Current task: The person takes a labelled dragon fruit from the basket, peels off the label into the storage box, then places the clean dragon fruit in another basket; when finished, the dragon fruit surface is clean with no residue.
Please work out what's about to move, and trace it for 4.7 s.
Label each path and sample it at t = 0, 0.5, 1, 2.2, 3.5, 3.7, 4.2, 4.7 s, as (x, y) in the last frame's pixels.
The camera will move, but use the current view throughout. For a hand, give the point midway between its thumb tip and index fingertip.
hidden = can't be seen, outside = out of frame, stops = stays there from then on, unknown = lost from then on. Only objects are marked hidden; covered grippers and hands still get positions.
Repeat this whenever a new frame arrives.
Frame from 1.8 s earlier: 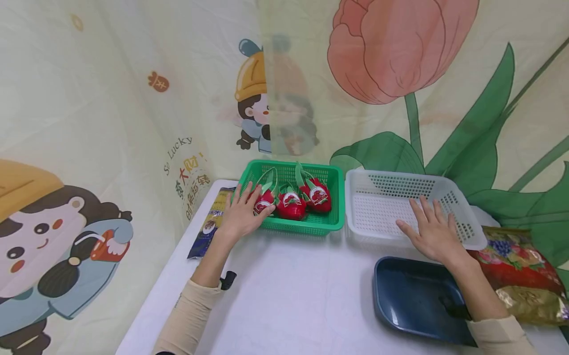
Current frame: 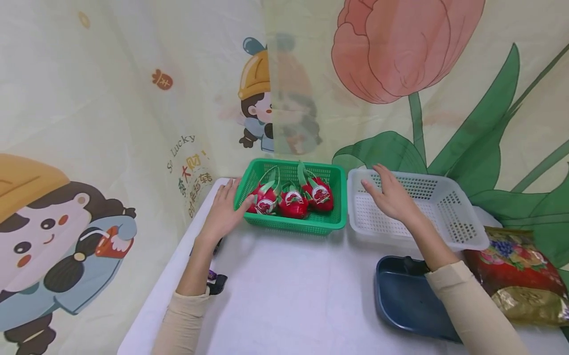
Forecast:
red dragon fruit: (320, 196) (320, 196) (320, 196) (319, 196) (325, 183) (327, 182) (326, 183) (323, 189)
red and white fruit label: (321, 194) (321, 194) (321, 194) (320, 194) (327, 181) (328, 180) (330, 180) (330, 188)
left hand: (243, 186) (218, 184) (220, 192) (226, 206) stops
right hand: (369, 173) (356, 165) (338, 160) (315, 174) (333, 160) (335, 159) (337, 158) (337, 164)

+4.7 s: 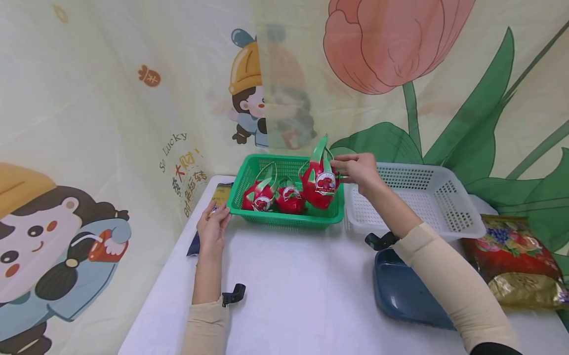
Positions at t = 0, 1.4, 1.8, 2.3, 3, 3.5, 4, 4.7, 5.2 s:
red dragon fruit: (318, 184) (317, 247) (315, 262) (313, 275) (313, 279) (314, 273) stops
red and white fruit label: (325, 183) (327, 250) (325, 268) (322, 280) (322, 279) (321, 272) (316, 269) stops
left hand: (219, 205) (222, 203) (223, 203) (222, 203) (223, 203) (223, 203) (227, 209) (280, 224) (295, 230)
right hand: (332, 159) (334, 217) (329, 234) (326, 248) (326, 251) (326, 247) (323, 245) (329, 238) (326, 249)

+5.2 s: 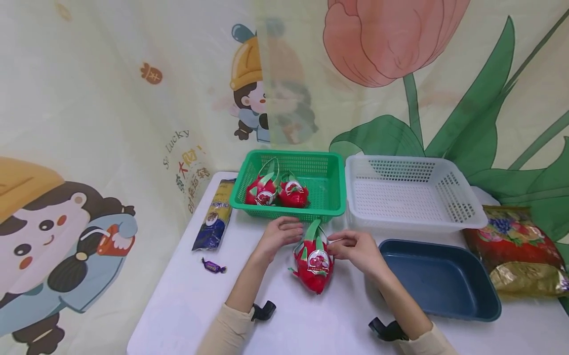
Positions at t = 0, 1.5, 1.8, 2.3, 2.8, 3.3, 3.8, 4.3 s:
red and white fruit label: (318, 262) (317, 264) (319, 263) (320, 260) (333, 249) (347, 246) (361, 248) (384, 249)
right hand: (328, 243) (322, 255) (323, 253) (325, 251) (338, 241) (351, 238) (365, 239) (389, 240)

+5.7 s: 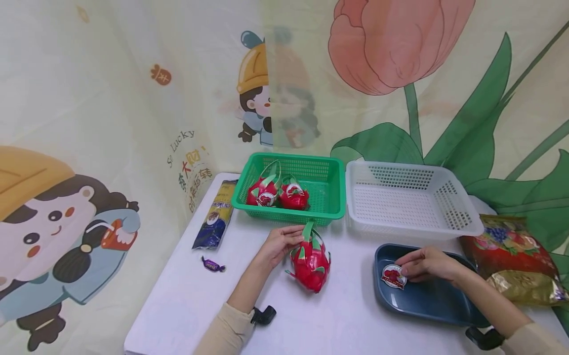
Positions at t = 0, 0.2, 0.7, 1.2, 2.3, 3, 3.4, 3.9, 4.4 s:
red dragon fruit: (310, 265) (311, 265) (311, 266) (311, 265) (311, 265) (311, 267) (311, 269) (319, 274) (336, 269)
right hand: (399, 269) (397, 271) (391, 267) (396, 261) (337, 236) (320, 238) (318, 241) (327, 243) (343, 235)

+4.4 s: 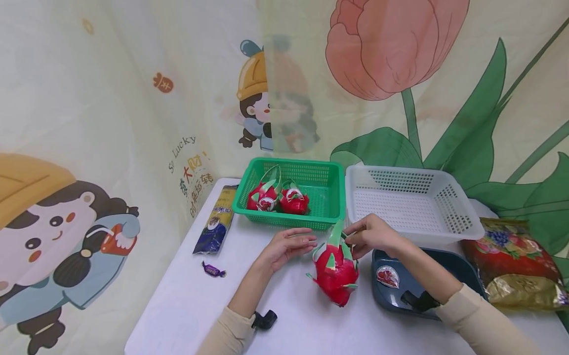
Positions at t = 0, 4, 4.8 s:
red dragon fruit: (336, 273) hidden (431, 210)
left hand: (307, 235) (353, 220) (338, 233)

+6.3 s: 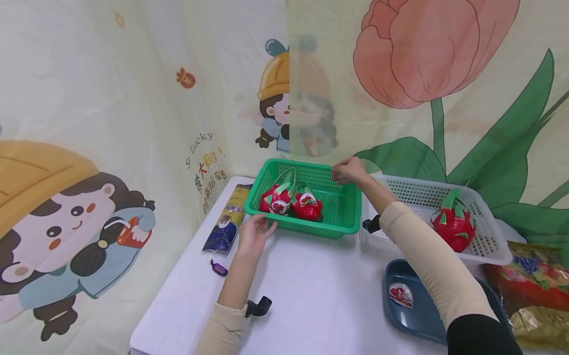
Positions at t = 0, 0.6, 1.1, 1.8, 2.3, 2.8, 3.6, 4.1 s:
red dragon fruit: (307, 206) (307, 206) (307, 206) (307, 207) (319, 203) (323, 202) (327, 205) (327, 195)
right hand: (331, 169) (312, 182) (310, 187) (313, 183) (325, 179) (330, 178) (329, 180) (331, 168)

